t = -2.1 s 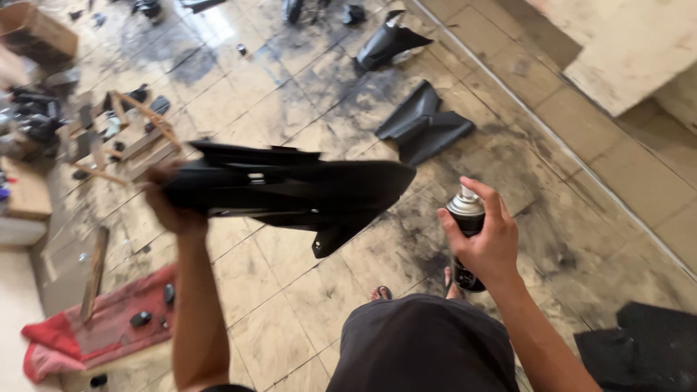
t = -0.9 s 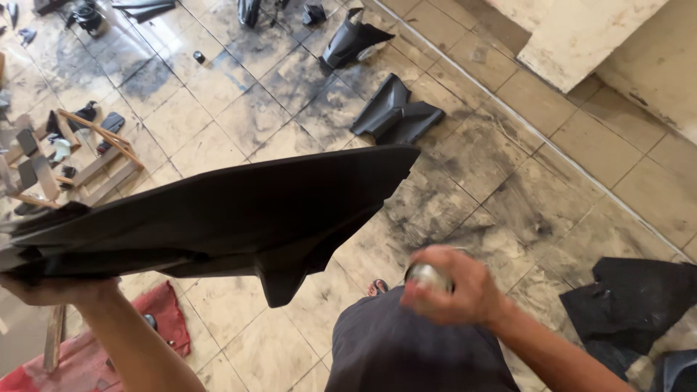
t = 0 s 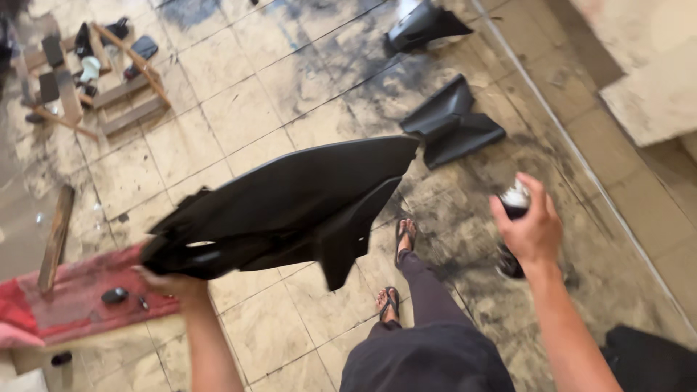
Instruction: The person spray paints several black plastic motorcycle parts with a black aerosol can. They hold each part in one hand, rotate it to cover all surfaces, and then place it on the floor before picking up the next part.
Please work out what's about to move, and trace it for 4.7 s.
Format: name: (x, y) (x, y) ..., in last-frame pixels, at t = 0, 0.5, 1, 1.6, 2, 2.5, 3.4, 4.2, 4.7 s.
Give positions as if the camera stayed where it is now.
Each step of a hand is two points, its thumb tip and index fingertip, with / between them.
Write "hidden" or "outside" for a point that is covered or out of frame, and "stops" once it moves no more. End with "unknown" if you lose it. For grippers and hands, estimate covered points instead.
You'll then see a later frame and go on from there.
black aerosol spray can: (514, 226) (422, 222) (385, 220) (387, 248) (432, 283) outside outside outside outside
pointed black side fairing: (289, 209) (335, 171) (335, 166) (343, 171) stops
left hand: (128, 267)/(147, 241) (274, 231)/(284, 218) (287, 211)/(294, 206) (301, 241)/(302, 248) (289, 244)/(280, 243) (399, 290)/(392, 272) outside outside outside
right hand: (493, 199)/(522, 177) (409, 224)/(428, 200) (379, 224)/(398, 201) (385, 242)/(418, 227) (444, 271)/(465, 276) outside outside outside outside

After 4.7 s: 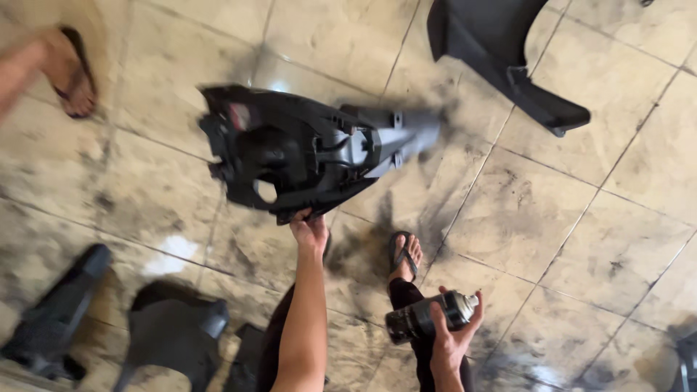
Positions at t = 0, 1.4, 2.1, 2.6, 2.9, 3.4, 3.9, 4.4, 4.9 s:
black aerosol spray can: (429, 317) outside outside hidden hidden outside outside outside outside
large black inner panel with round hole: (307, 152) outside outside outside outside outside outside outside outside
left hand: (301, 187)/(296, 177) outside outside outside outside outside outside outside outside
right hand: (432, 293)/(482, 276) outside outside unknown

